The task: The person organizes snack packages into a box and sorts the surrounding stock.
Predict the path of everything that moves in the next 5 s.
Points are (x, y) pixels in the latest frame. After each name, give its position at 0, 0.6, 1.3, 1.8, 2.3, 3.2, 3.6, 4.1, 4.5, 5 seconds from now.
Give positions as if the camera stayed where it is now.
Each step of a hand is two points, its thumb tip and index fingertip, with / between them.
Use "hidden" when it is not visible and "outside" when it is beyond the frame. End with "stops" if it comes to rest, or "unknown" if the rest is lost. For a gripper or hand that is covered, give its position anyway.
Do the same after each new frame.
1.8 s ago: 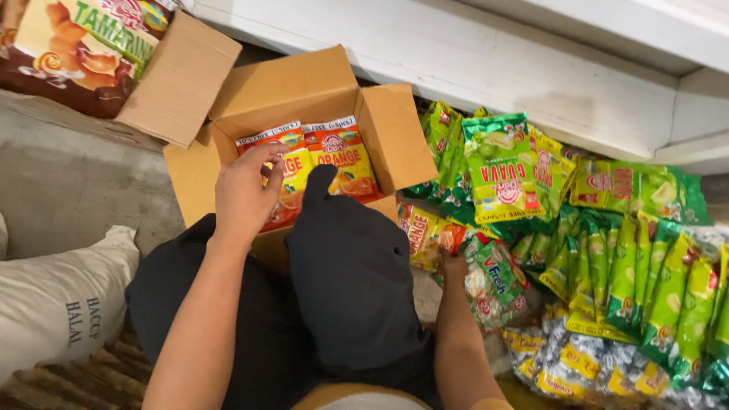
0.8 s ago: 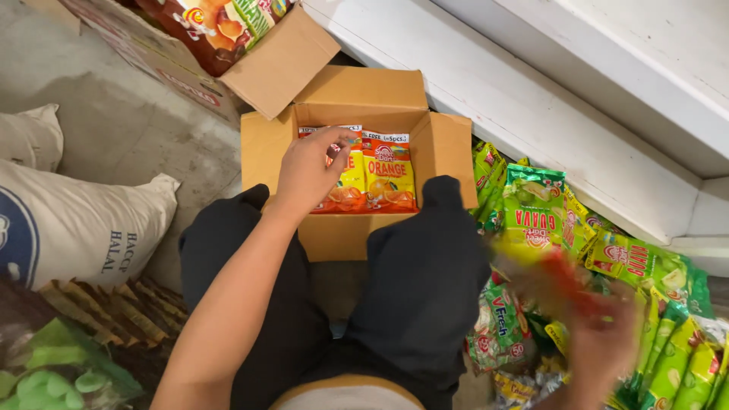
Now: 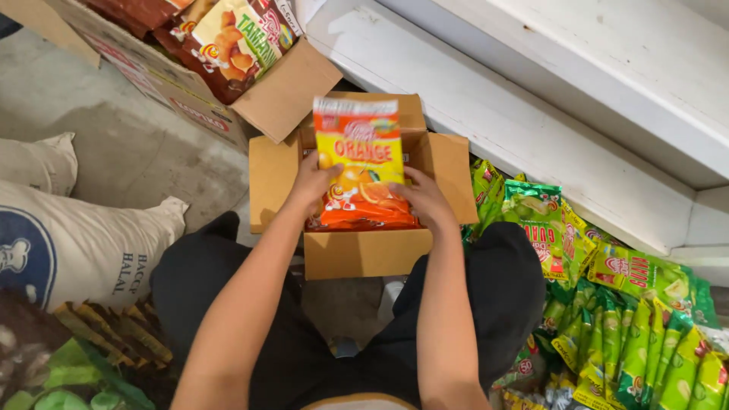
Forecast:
orange candy bag: (360, 165) (334, 190) (333, 182) (329, 177) stops
green guava candy bag: (533, 225) (533, 225) (533, 225) (533, 225) (533, 225) (549, 170) (419, 156) (381, 159) (379, 176) (375, 177)
left hand: (342, 167)/(339, 156) (324, 215)/(312, 183) (324, 225)/(330, 198) (335, 223)/(336, 219) (362, 233)/(368, 223) (402, 185)/(395, 152) (391, 180)/(388, 157) (367, 162)/(364, 156) (368, 184)/(350, 163) (362, 203)/(363, 171)
right hand: (396, 184)/(401, 170) (355, 212)/(362, 198) (356, 210)/(358, 204) (350, 212)/(350, 214) (529, 235)/(535, 227) (594, 193)/(600, 193) (464, 121)/(472, 110) (391, 166)/(403, 142) (402, 182)/(410, 160) (395, 195)/(389, 170)

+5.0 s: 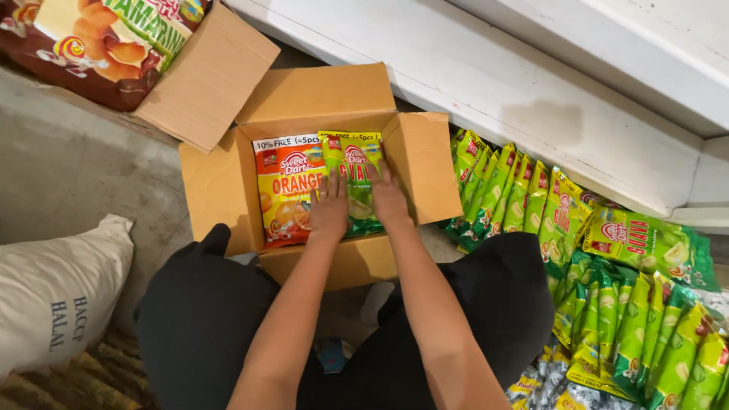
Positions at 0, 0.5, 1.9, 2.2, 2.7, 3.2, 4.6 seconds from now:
green guava candy bag: (354, 180) (358, 184) (351, 199) (351, 197) (372, 193) stops
green guava candy bag: (558, 216) (558, 216) (558, 216) (558, 216) (558, 216) (567, 223) (318, 171)
left hand: (342, 210)/(340, 171) (338, 220)/(344, 182) (341, 243)/(329, 176) (332, 256)/(331, 184) (358, 236)/(339, 188) (359, 257)/(368, 242) (296, 169)/(299, 154)
right hand: (380, 194)/(371, 164) (382, 188)/(394, 168) (339, 201)/(360, 168) (347, 247)/(348, 183) (444, 200)/(442, 153) (526, 270)/(549, 251) (343, 173)/(356, 146)

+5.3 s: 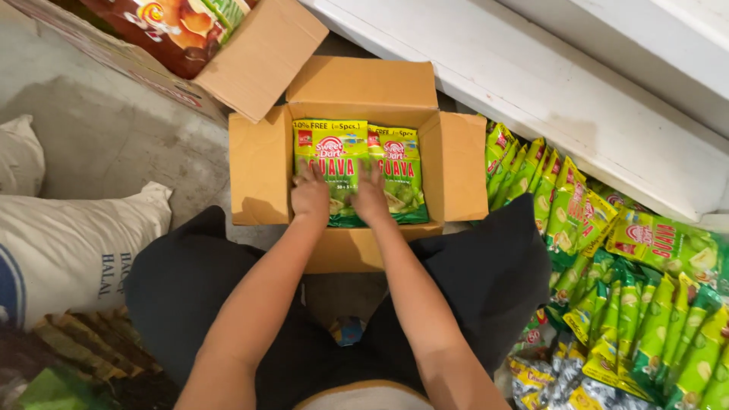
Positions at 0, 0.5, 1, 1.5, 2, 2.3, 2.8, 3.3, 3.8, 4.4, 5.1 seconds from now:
green guava candy bag: (567, 207) (567, 207) (567, 207) (567, 207) (554, 217) (597, 229) (525, 145) (360, 139) (393, 189) (391, 179) (390, 175)
left hand: (315, 187)/(311, 162) (315, 194)/(319, 165) (324, 203)/(332, 171) (350, 222)/(356, 169) (373, 216)/(377, 174) (395, 201)/(399, 168) (419, 174)/(444, 177) (362, 145)/(358, 129) (381, 190)/(371, 175) (375, 207)/(362, 157) (371, 231)/(372, 170)
right hand: (348, 198)/(360, 157) (351, 221)/(347, 172) (353, 222)/(352, 181) (524, 225)/(527, 215) (548, 259)/(537, 258) (615, 251)/(610, 245) (544, 211)/(546, 214) (446, 143)/(461, 129) (423, 192)/(426, 184) (428, 184)/(425, 178) (396, 226)/(394, 174)

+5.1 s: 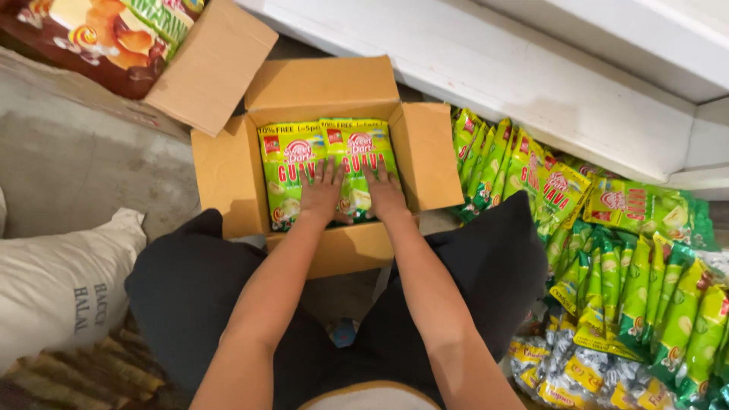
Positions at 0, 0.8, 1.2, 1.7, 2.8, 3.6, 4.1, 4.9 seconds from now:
green guava candy bag: (524, 169) (524, 169) (524, 169) (537, 179) (296, 144) (297, 172) (289, 174) (290, 166)
left hand: (348, 224)/(341, 163) (346, 223)/(345, 168) (346, 223)/(352, 178) (345, 218)/(353, 176) (311, 138)/(306, 122) (267, 175)/(254, 147) (283, 197)/(288, 158) (284, 194)/(288, 160)
right hand: (373, 216)/(364, 165) (417, 168)/(423, 104) (498, 184)/(495, 174) (500, 215)/(526, 206) (335, 205)/(334, 188) (328, 180)/(331, 150) (322, 215)/(305, 159) (329, 215)/(297, 167)

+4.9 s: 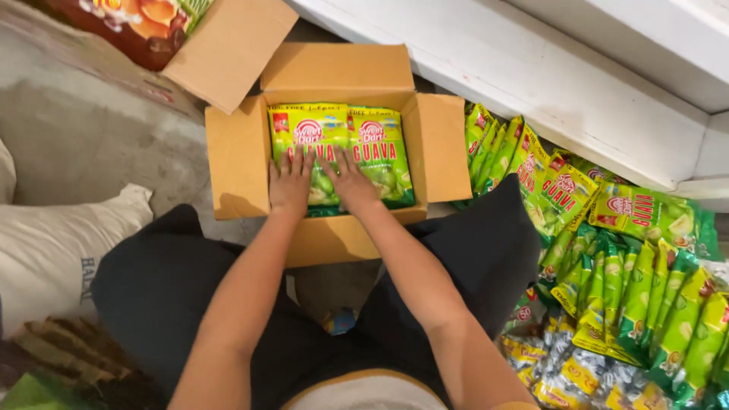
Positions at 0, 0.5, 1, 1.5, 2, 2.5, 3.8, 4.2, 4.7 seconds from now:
green guava candy bag: (526, 163) (526, 163) (526, 163) (529, 179) (532, 187) (344, 129) (369, 154) (370, 155) (373, 162)
left hand: (303, 182)/(309, 149) (326, 195)/(329, 141) (349, 207)/(342, 151) (355, 207)/(352, 156) (392, 188)/(383, 151) (357, 117)/(372, 118) (335, 178)/(333, 142) (337, 188)/(349, 159) (348, 200)/(350, 160)
right hand: (346, 206)/(320, 155) (353, 170)/(352, 115) (486, 220)/(480, 217) (481, 222)/(502, 216) (546, 185)/(551, 178) (392, 174)/(382, 159) (400, 157)/(398, 149) (377, 203)/(372, 160) (389, 208)/(379, 163)

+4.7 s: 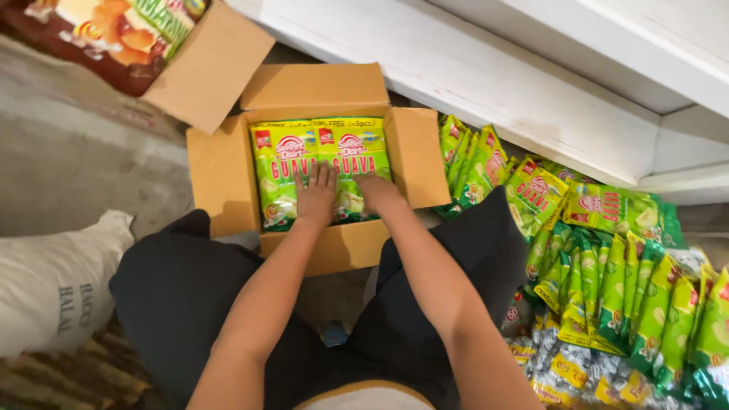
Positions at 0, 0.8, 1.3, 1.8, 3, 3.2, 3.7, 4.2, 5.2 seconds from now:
green guava candy bag: (484, 169) (483, 162) (502, 164) (377, 124) (292, 157) (289, 159) (289, 158) (289, 161) (283, 166)
left hand: (332, 206)/(332, 166) (341, 216)/(338, 168) (357, 200)/(351, 169) (334, 115)/(353, 116) (266, 174)/(263, 141) (273, 185)/(273, 149) (278, 182)/(282, 147) (282, 187)/(281, 151) (328, 206)/(322, 166)
right hand: (373, 211)/(360, 167) (456, 195)/(472, 190) (519, 175)/(524, 170) (425, 165)/(410, 155) (314, 161)/(326, 129) (311, 162)/(321, 129) (313, 207)/(305, 152) (322, 192)/(308, 159) (475, 224)/(470, 229)

